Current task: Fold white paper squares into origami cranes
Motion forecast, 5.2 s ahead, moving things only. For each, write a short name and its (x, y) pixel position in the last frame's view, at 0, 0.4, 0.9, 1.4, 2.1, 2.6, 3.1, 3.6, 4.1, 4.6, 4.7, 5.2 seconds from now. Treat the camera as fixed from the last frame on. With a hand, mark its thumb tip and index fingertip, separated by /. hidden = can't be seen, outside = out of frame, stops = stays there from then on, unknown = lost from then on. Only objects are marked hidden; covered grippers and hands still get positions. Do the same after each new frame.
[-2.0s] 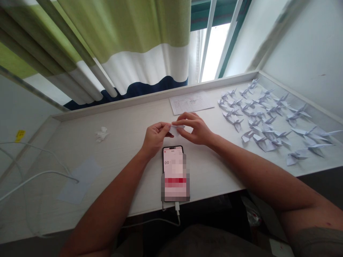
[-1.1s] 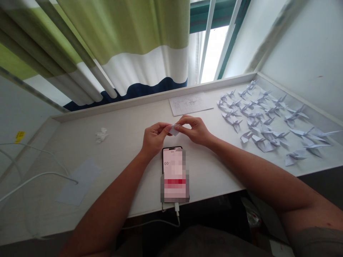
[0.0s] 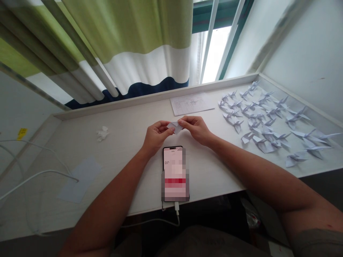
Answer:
left hand: (177, 129)/(173, 125) (175, 126)/(170, 124) (176, 127)/(174, 123) (175, 124)/(172, 123) (173, 123)/(167, 120) (174, 125)/(168, 120) (176, 126)/(171, 120) (176, 126)/(171, 121) (174, 124)/(171, 122) (171, 123)/(168, 119) (173, 124)/(169, 118) (178, 130)/(173, 125)
right hand: (178, 121)/(178, 127) (174, 124)/(175, 127) (172, 125)/(175, 131) (172, 126)/(176, 132) (176, 125)/(175, 134) (173, 127)/(176, 132) (173, 127)/(178, 133) (174, 126)/(179, 132) (176, 125)/(180, 132) (169, 132)/(175, 132) (170, 132)/(176, 132) (174, 129)/(179, 133)

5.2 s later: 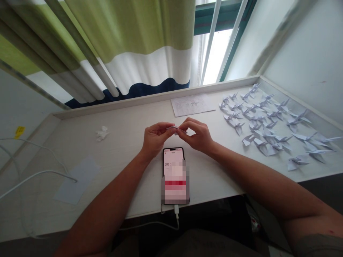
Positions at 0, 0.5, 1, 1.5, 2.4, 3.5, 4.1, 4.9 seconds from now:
left hand: (179, 131)/(174, 126) (177, 128)/(177, 128) (178, 129)/(176, 129) (178, 128)/(176, 128) (176, 124)/(174, 128) (173, 124)/(173, 133) (181, 131)/(177, 130) (176, 125)/(173, 131)
right hand: (175, 131)/(180, 135) (175, 132)/(180, 137) (175, 131)/(180, 135) (173, 135)/(180, 142) (173, 131)/(177, 133) (173, 132)/(178, 134) (175, 128)/(179, 130) (174, 130)/(172, 128)

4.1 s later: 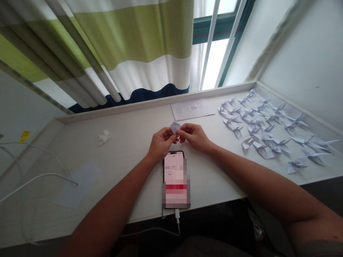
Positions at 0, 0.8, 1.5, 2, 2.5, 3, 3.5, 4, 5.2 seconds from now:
small folded white origami paper: (175, 128) (173, 132) (175, 131) (173, 132) (172, 131) (173, 131) (174, 131) (174, 131) (177, 138)
left hand: (181, 134)/(177, 133) (176, 129)/(173, 134) (177, 132)/(173, 133) (177, 129)/(175, 133) (175, 130)/(174, 131) (175, 131)/(176, 132) (179, 135)/(180, 130) (180, 137)/(180, 130) (177, 133)/(176, 136)
right hand: (175, 132)/(179, 134) (175, 134)/(172, 132) (177, 133)/(178, 129) (177, 131)/(171, 130) (177, 134)/(169, 130) (176, 136)/(175, 137) (177, 131)/(178, 134) (177, 130)/(179, 133) (177, 134)/(179, 138)

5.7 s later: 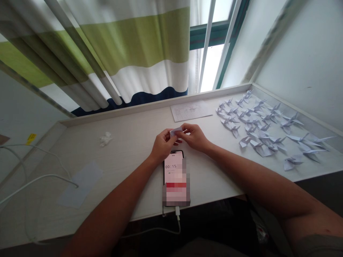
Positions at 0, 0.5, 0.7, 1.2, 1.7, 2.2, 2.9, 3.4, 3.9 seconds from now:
small folded white origami paper: (176, 133) (176, 133) (176, 134) (175, 137) (174, 139) (175, 140) (175, 137) stops
left hand: (181, 134)/(178, 133) (182, 138)/(177, 136) (174, 125)/(178, 133) (178, 131)/(179, 138) (178, 132)/(178, 138) (180, 135)/(180, 142) (178, 134)/(177, 140) (178, 134)/(179, 137) (179, 138)/(179, 139)
right hand: (175, 132)/(178, 136) (178, 131)/(177, 132) (177, 130)/(177, 132) (178, 129)/(178, 128) (176, 132)/(176, 130) (178, 135)/(176, 135) (179, 127)/(176, 128) (178, 128)/(176, 130) (182, 139)/(176, 140)

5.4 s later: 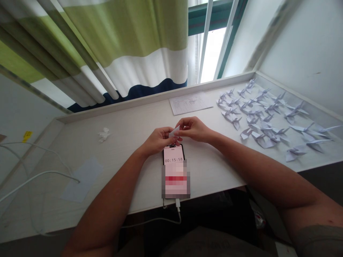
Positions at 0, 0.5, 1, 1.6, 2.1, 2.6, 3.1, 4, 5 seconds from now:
small folded white origami paper: (174, 132) (176, 130) (177, 129) (175, 130) (176, 127) (178, 122) (178, 122) (175, 130) (178, 130)
left hand: (181, 139)/(179, 137) (182, 133)/(169, 128) (183, 133)/(179, 135) (182, 134)/(177, 138) (182, 134)/(179, 136) (174, 129)/(180, 133) (181, 131)/(181, 132) (179, 130)/(177, 132) (184, 136)/(180, 133)
right hand: (173, 134)/(176, 132) (170, 133)/(175, 139) (177, 121)/(179, 130) (175, 124)/(177, 130) (174, 126)/(181, 132) (178, 118)/(183, 126) (178, 118)/(185, 126) (178, 131)/(177, 132) (180, 131)/(180, 133)

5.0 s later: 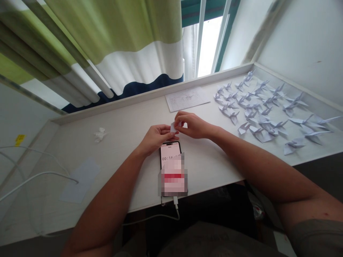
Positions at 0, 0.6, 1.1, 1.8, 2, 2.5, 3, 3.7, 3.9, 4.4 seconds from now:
small folded white origami paper: (174, 127) (175, 125) (175, 125) (172, 119) (176, 120) (178, 122) (174, 122) (170, 120) stops
left hand: (180, 133)/(177, 131) (177, 130)/(175, 129) (173, 123)/(176, 132) (175, 126)/(174, 130) (178, 128)/(177, 131) (178, 130)/(178, 136) (175, 130)/(175, 134) (171, 126)/(171, 121) (170, 123)/(168, 119) (174, 125)/(171, 126)
right hand: (176, 128)/(176, 130) (177, 125)/(174, 124) (178, 123)/(174, 123) (174, 120)/(173, 111) (169, 127)/(174, 131) (178, 106)/(174, 123) (174, 115)/(174, 124) (173, 118)/(172, 115) (172, 123)/(170, 117) (172, 123)/(170, 114)

